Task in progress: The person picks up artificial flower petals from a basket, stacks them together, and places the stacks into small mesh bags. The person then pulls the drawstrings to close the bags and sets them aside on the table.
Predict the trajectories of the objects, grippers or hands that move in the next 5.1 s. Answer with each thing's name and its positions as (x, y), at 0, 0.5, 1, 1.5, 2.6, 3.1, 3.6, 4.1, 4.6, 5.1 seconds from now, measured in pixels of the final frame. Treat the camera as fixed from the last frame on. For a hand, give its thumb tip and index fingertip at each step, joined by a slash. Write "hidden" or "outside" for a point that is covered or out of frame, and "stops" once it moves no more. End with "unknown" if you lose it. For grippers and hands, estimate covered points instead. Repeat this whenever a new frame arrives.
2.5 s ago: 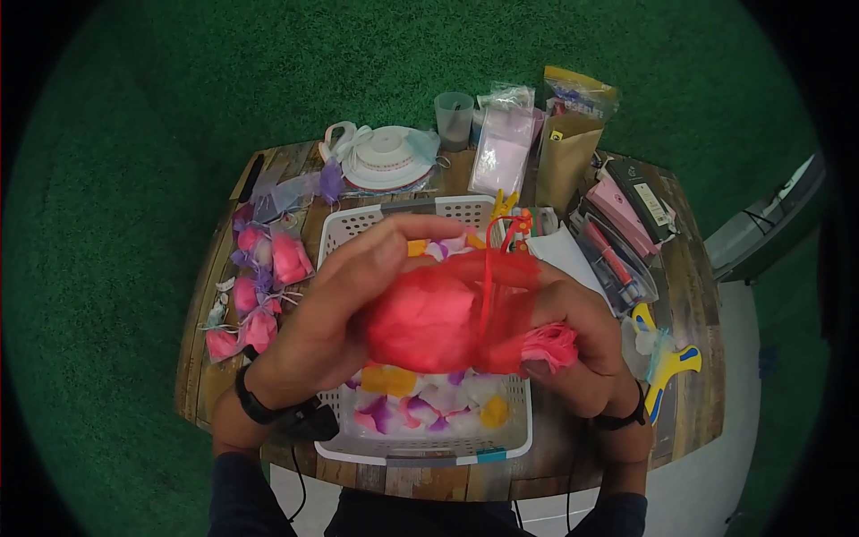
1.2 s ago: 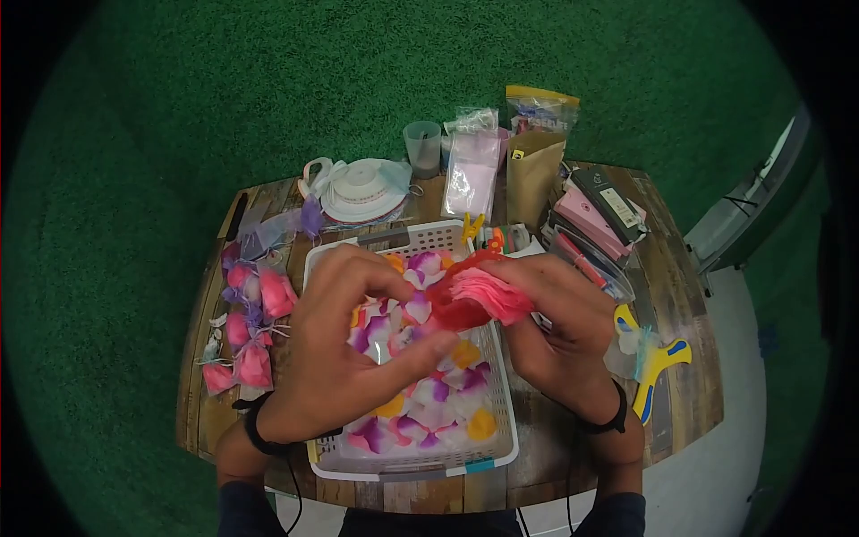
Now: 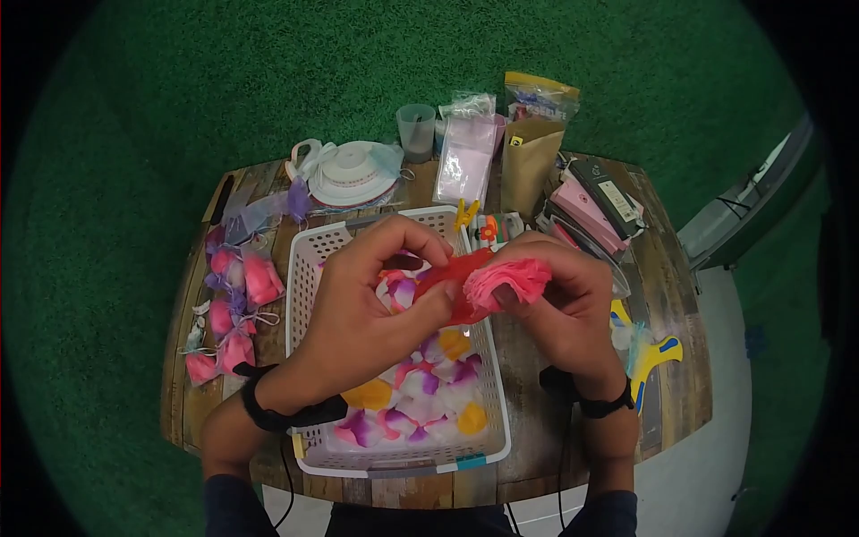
red mesh drawstring bag: (446, 289) (442, 256) (446, 252) (423, 263) (390, 320) (415, 333) (418, 331) (415, 337) (423, 347) (426, 373)
stack of pink petals: (510, 281) (480, 276) hidden hidden (512, 270) (474, 279) (466, 275) (453, 279) (455, 286) (455, 309)
left hand: (446, 293)/(441, 262) (449, 272)/(441, 271) (470, 299)/(465, 297) (475, 349)/(472, 330) (405, 301)/(404, 274) (443, 298)/(449, 267) (435, 288)/(443, 261) (436, 293)/(440, 263) (440, 296)/(449, 272) (433, 317)/(465, 280)
right hand: (501, 300)/(490, 267) (486, 289)/(476, 259) (494, 288)/(493, 259) (470, 310)/(466, 266) (509, 278)/(501, 245) (478, 295)/(461, 244) (493, 294)/(476, 244) (466, 319)/(456, 238) (463, 318)/(454, 249) (489, 325)/(465, 295)

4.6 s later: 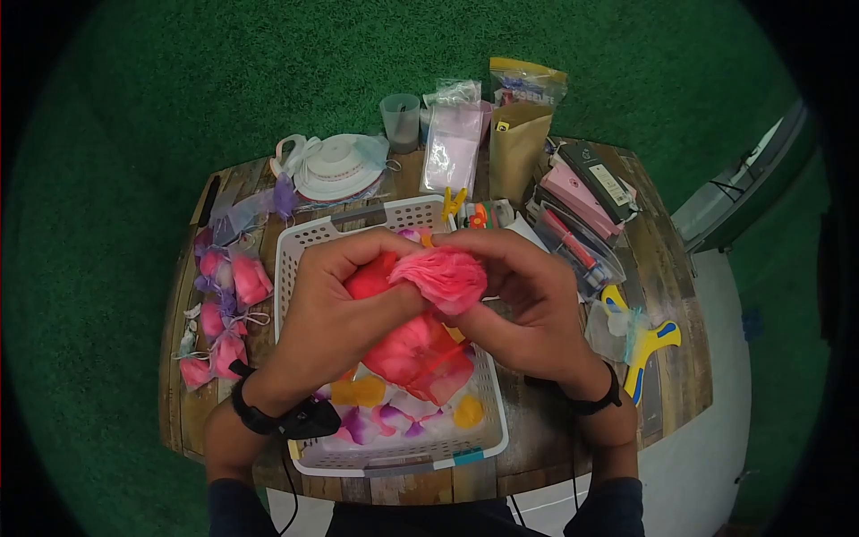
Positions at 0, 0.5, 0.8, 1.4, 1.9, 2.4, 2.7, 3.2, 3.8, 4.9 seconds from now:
red mesh drawstring bag: (409, 344) (412, 372) (418, 354) (413, 346) (387, 312) (382, 287) (408, 310) (428, 312) (418, 341) (425, 309)
stack of pink petals: (440, 278) (440, 303) (452, 279) (446, 280) (508, 259) (461, 266) hidden hidden hidden hidden
left hand: (425, 290)/(434, 264) (417, 312)/(449, 272) (431, 284)/(445, 259) (421, 281)/(429, 258) (365, 236)/(380, 229) (305, 207)/(352, 204) (395, 280)/(385, 221) (419, 300)/(426, 264) (413, 283)/(429, 281) (412, 306)/(410, 242)
right hand: (450, 311)/(437, 240) (477, 318)/(449, 288) (480, 302)/(453, 286) (461, 305)/(449, 238) (521, 280)/(509, 237) (481, 296)/(470, 269) (485, 288)/(479, 257) (477, 295)/(470, 271) (463, 324)/(452, 305) (487, 291)/(495, 280)

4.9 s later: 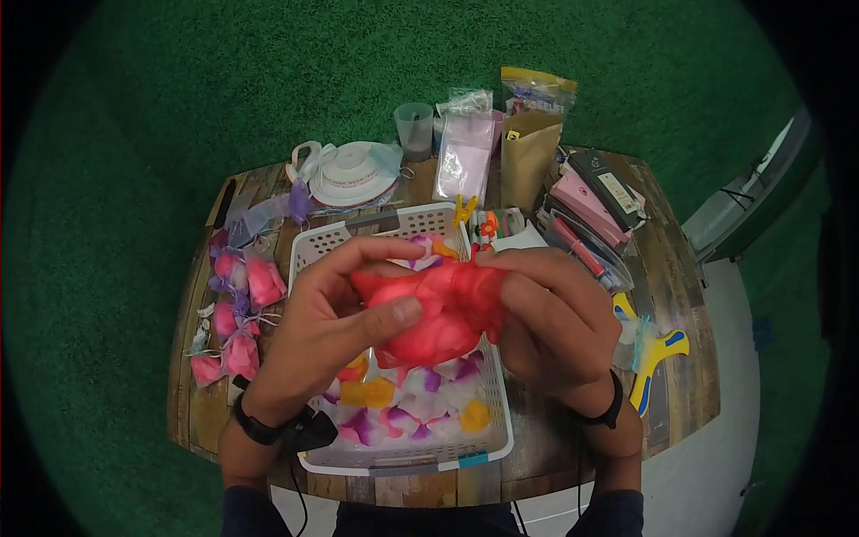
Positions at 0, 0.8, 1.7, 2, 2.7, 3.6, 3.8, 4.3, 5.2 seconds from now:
red mesh drawstring bag: (432, 309) (453, 313) (449, 260) (471, 269) (468, 277) (387, 240) (394, 254) (393, 323) (478, 428)
stack of pink petals: hidden hidden hidden hidden hidden (531, 261) (481, 319) (477, 362) (479, 370)
left hand: (420, 304)/(420, 245) (446, 337)/(461, 295) (454, 321)/(453, 311) (493, 362)/(487, 352) (430, 254)/(458, 234) (367, 239)/(385, 217) (382, 256)/(382, 214) (404, 335)/(399, 291) (438, 407)/(443, 365)
right hand: (493, 293)/(499, 281) (466, 330)/(471, 307) (480, 313)/(489, 289) (498, 279)/(520, 284) (486, 281)/(504, 251) (534, 277)/(544, 227) (493, 338)/(500, 199) (486, 362)/(454, 320) (479, 366)/(476, 343)

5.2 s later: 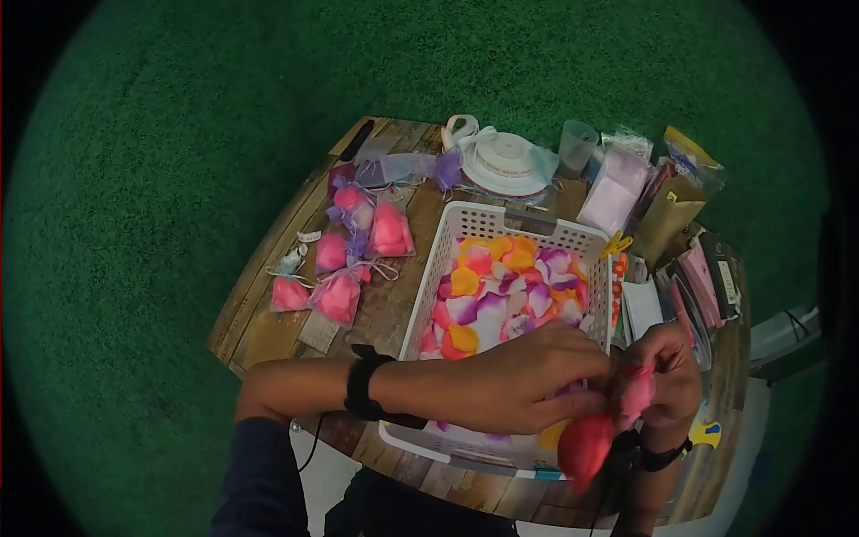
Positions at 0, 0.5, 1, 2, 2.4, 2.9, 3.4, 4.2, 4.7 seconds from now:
red mesh drawstring bag: (585, 446) (548, 419) (427, 334) (401, 278) stops
stack of pink petals: (635, 393) (652, 371) (622, 329) (677, 284) (677, 309) (712, 315) (664, 293) (628, 313) (648, 309)
lavender mesh bag: (400, 169) (400, 169) (400, 169) (400, 169) (466, 141) (496, 197) stops
left hand: (587, 417)/(604, 380) (613, 378)/(613, 367) (468, 272)/(455, 285) (356, 137)/(354, 137) (426, 134)/(422, 135) (483, 211)/(492, 194) (575, 313)/(601, 290) (629, 314)/(640, 290) (637, 292)/(634, 284)
right hand: (641, 390)/(637, 370) (664, 357)/(653, 344) (638, 323)/(625, 310) (684, 283)/(678, 269) (688, 311)/(684, 287) (724, 318)/(719, 289) (685, 294)/(665, 277) (650, 303)/(630, 294) (655, 323)/(635, 290)

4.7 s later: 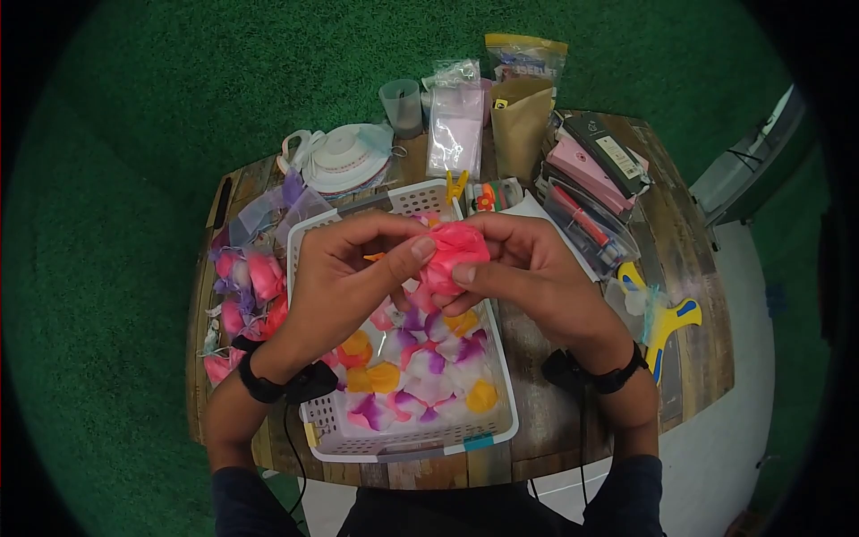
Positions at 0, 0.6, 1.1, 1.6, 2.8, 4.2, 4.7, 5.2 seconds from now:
stack of pink petals: (454, 258) (449, 253) (448, 259) (444, 263) (437, 242) (457, 237) (445, 255) (454, 226)
loose pink petal: hidden hidden hidden hidden (486, 253) (504, 299) stops
left hand: (423, 248)/(430, 236) (429, 250)/(430, 228) (426, 262)/(431, 237) (430, 266)/(431, 239) (440, 246)/(439, 218) (422, 238)/(434, 208) (448, 285)/(441, 182) (442, 235)/(459, 214)
right hand: (460, 272)/(431, 243) (469, 238)/(434, 244) (461, 247)/(433, 250) (459, 249)/(430, 249) (485, 225)/(492, 200) (474, 242)/(462, 224) (470, 259)/(455, 241) (477, 246)/(470, 220)

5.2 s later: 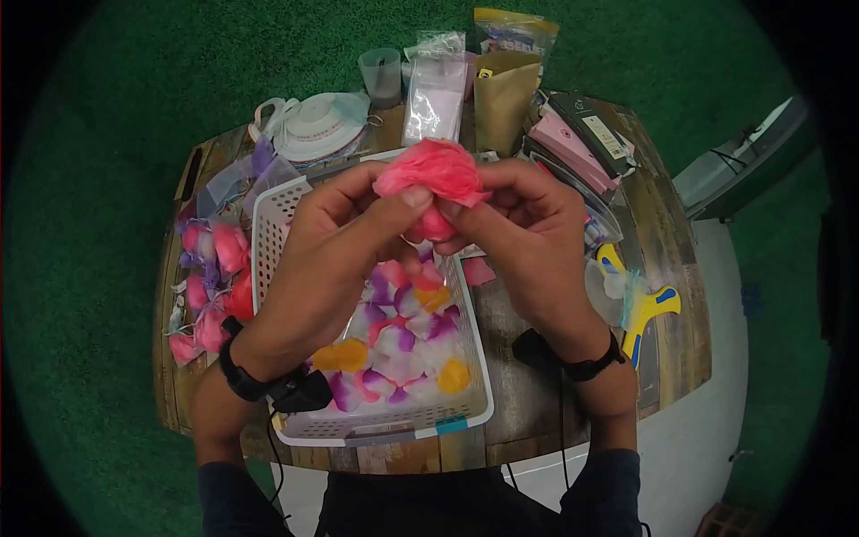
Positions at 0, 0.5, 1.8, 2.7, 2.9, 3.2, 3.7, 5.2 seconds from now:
stack of pink petals: (431, 185) (398, 183) (222, 204) (273, 247) (274, 249) (273, 244) (262, 237) (256, 231)
loose pink petal: (478, 271) hidden hidden (314, 271) (327, 251) (344, 189) (326, 285) (297, 284)
left hand: (417, 191)/(436, 173) (392, 207)/(425, 185) (221, 212)/(232, 195) (272, 249)/(283, 251) (269, 242)/(286, 241) (265, 234)/(287, 232) (247, 221)/(283, 221) (247, 240)/(272, 218)
right hand: (455, 208)/(449, 180) (449, 194)/(435, 180) (476, 273)/(493, 272) (256, 258)/(266, 248) (265, 228)/(271, 214) (266, 179)/(273, 170) (286, 268)/(257, 248) (250, 261)/(230, 243)

